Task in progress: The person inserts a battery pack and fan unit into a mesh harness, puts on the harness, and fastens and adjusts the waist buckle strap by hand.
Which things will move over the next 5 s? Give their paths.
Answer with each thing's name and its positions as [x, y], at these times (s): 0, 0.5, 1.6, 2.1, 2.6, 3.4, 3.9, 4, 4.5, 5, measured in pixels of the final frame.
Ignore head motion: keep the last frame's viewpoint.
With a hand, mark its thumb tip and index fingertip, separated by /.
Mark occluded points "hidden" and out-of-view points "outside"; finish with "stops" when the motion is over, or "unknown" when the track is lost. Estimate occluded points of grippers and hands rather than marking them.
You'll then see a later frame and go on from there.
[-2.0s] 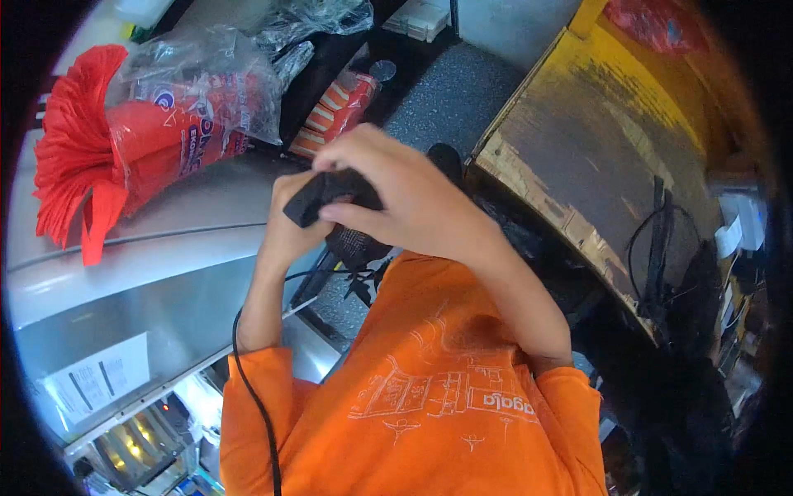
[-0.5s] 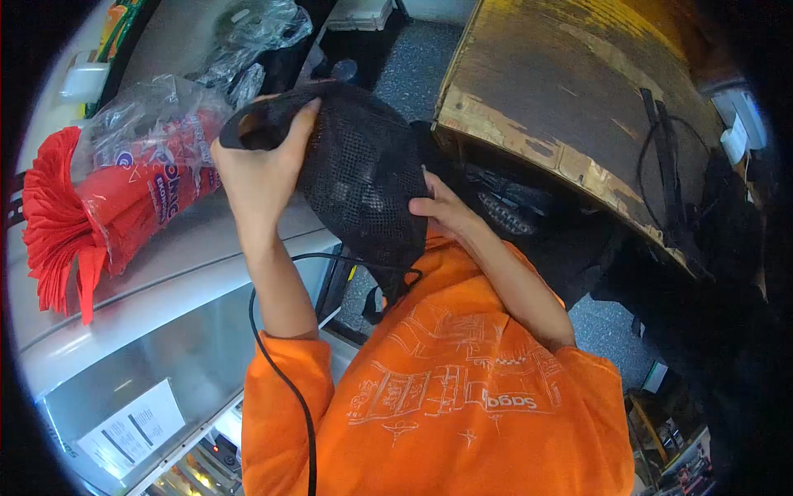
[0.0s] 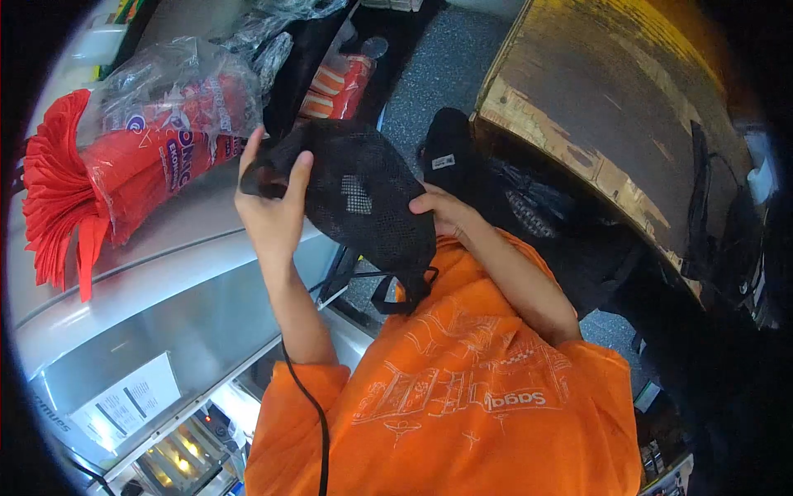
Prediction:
black mesh waist harness with buckle strap: [353, 192] [363, 176] [402, 259] [350, 237] [298, 258] [243, 365] [249, 307] [249, 301] [291, 319] [359, 295]
left hand: [309, 159]/[261, 133] [356, 315]/[346, 292] [397, 270]/[404, 226] [324, 242]/[293, 199] [223, 254]/[214, 231] [144, 333]/[150, 311] [93, 391]/[113, 379] [91, 382]/[114, 377] [154, 325]/[178, 342] [269, 241]/[282, 269]
right hand: [407, 208]/[380, 181] [413, 196]/[394, 163] [384, 226]/[377, 248] [376, 208]/[356, 218] [351, 226]/[332, 230] [298, 315]/[287, 310] [574, 234]/[553, 221] [608, 309]/[596, 311] [515, 397]/[510, 405] [516, 397]/[507, 405]

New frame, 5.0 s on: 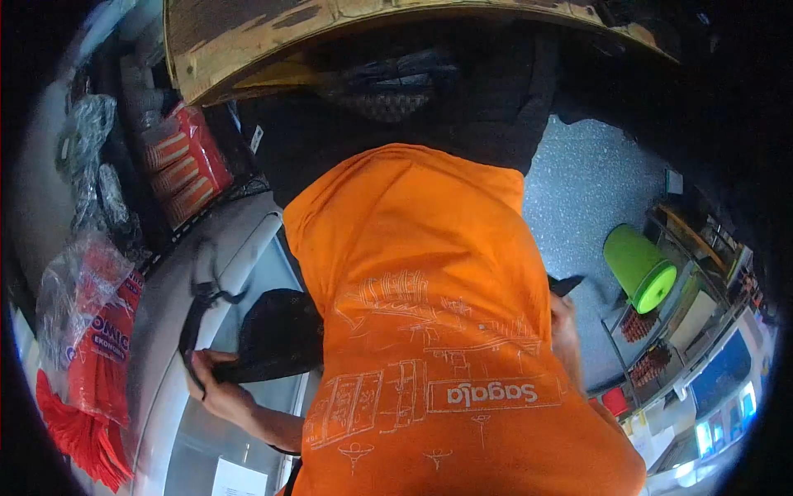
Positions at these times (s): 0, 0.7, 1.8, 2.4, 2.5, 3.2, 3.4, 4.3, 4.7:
black mesh waist harness with buckle strap: [279, 335] [222, 272] [146, 158] [65, 247] [69, 264] [114, 417] [136, 397] [93, 394] [88, 386]
left hand: [184, 355]/[214, 361] [234, 279]/[265, 296] [209, 150]/[199, 170] [112, 221]/[115, 218] [96, 232]/[102, 228] [164, 390]/[159, 405] [178, 386]/[164, 391] [438, 488]/[452, 478] [497, 453]/[524, 443]
right hand: [541, 291]/[536, 305] [673, 208]/[641, 225] [485, 10]/outside unknown

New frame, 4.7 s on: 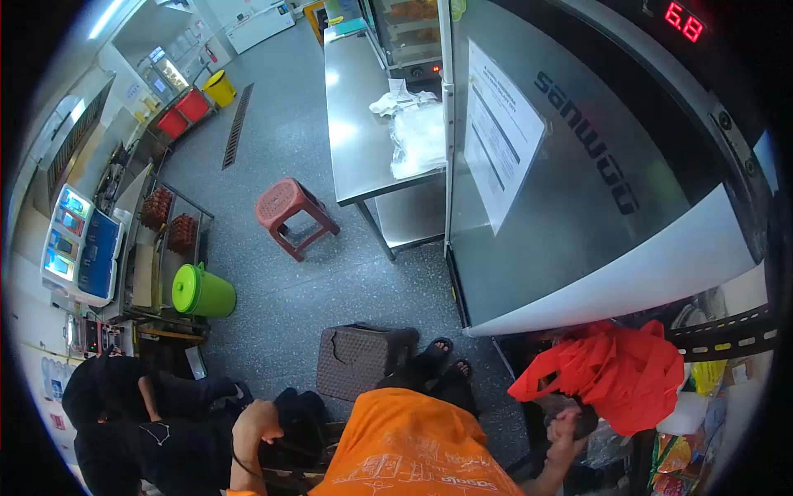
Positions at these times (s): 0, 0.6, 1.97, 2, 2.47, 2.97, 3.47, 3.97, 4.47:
black mesh waist harness with buckle strap: [576, 422] [534, 476] [369, 425] [368, 426] [375, 421] [387, 409] [392, 412] [391, 418] [403, 417]
left hand: [275, 431]/[267, 428] [285, 480]/[283, 480] [313, 482]/[310, 470] [311, 480]/[307, 468] [325, 482]/[323, 464] outside outside unknown
right hand: [568, 416]/[563, 417] [554, 454]/[550, 458] [385, 421]/[378, 410] [386, 420]/[379, 409] [367, 431]/[365, 416] [378, 433]/[375, 419] [389, 434]/[387, 420] [392, 433]/[391, 420] [400, 437]/[399, 419]

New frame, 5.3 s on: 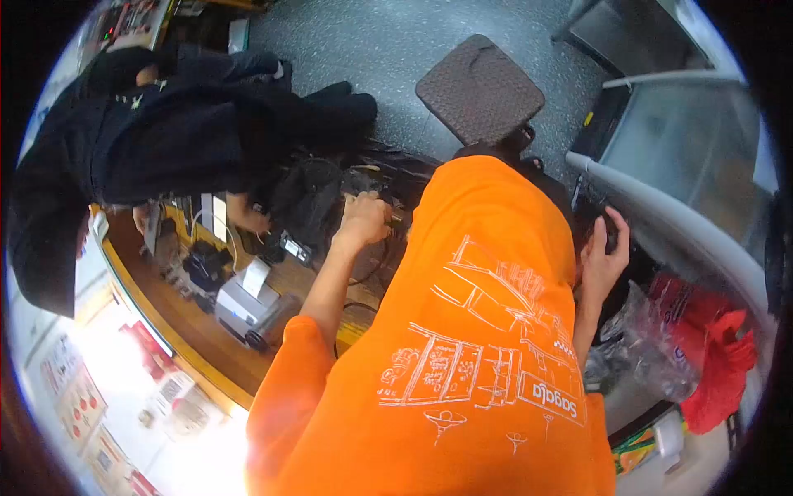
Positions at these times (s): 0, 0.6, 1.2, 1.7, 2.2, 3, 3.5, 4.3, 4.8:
black mesh waist harness with buckle strap: [601, 229] [384, 202] [518, 204] [534, 189] [512, 186] [480, 190] [493, 213] [545, 220] [553, 235]
left hand: [394, 230]/[384, 218] [398, 218]/[391, 220] [474, 225]/[471, 207] [503, 204]/[511, 182] [504, 192]/[507, 169] [477, 136]/[481, 123] [468, 208]/[464, 181] [534, 226]/[544, 209] [549, 243]/[564, 227]
right hand: [599, 221]/[604, 210] [635, 237]/[627, 226] [721, 305]/[709, 277] [639, 195]/[639, 184] [534, 201]/[530, 202] [476, 214]/[489, 218] [494, 231]/[501, 220] [562, 239]/[561, 211] [577, 244]/[584, 241]

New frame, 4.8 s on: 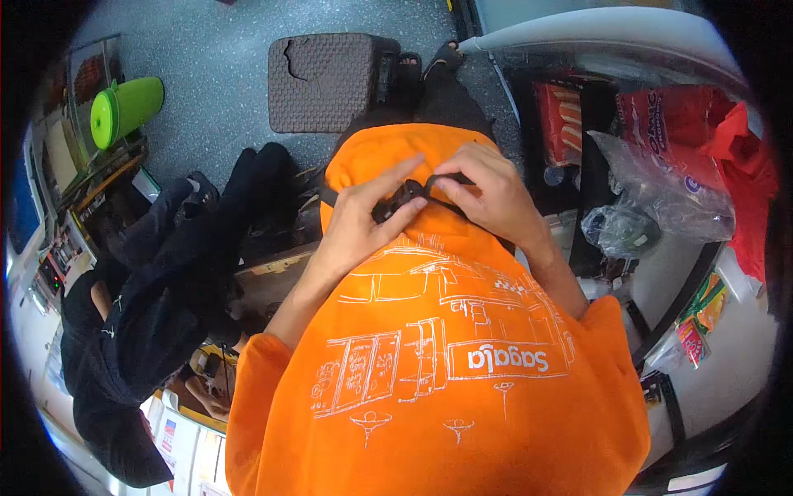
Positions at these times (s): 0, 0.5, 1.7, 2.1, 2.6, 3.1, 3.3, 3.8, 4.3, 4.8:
black mesh waist harness with buckle strap: [409, 195] [453, 198] [439, 217] [437, 217] [439, 216] [441, 213] [444, 210] stops
left hand: [414, 203]/[420, 173] [432, 212]/[449, 181] [442, 235]/[447, 203] [442, 233]/[446, 204] [445, 231]/[450, 204] [444, 233]/[451, 206] [448, 229]/[453, 201] [449, 235]/[457, 205] stops
right hand: [445, 180]/[450, 170] [493, 204]/[494, 198] [456, 220]/[461, 213] [454, 221]/[459, 213] [463, 215]/[465, 209] [465, 211]/[469, 206] [466, 212]/[470, 208] stops

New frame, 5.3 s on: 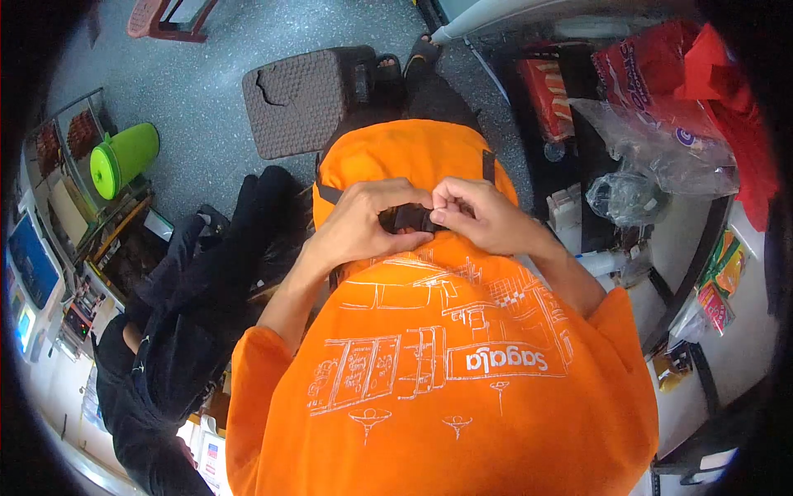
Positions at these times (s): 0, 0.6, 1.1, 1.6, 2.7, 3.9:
black mesh waist harness with buckle strap: [415, 218] [416, 201] [420, 212] [427, 209] [425, 208] [425, 200]
left hand: [423, 240]/[427, 207] [418, 216]/[414, 198] [424, 234]/[429, 205] [420, 211]/[425, 198] [422, 219]/[427, 199] [417, 214]/[418, 196]
right hand: [432, 219]/[442, 215] [438, 206]/[436, 194] [435, 214]/[438, 207] [440, 206]/[432, 199] [457, 215]/[457, 207] [440, 213]/[448, 210]

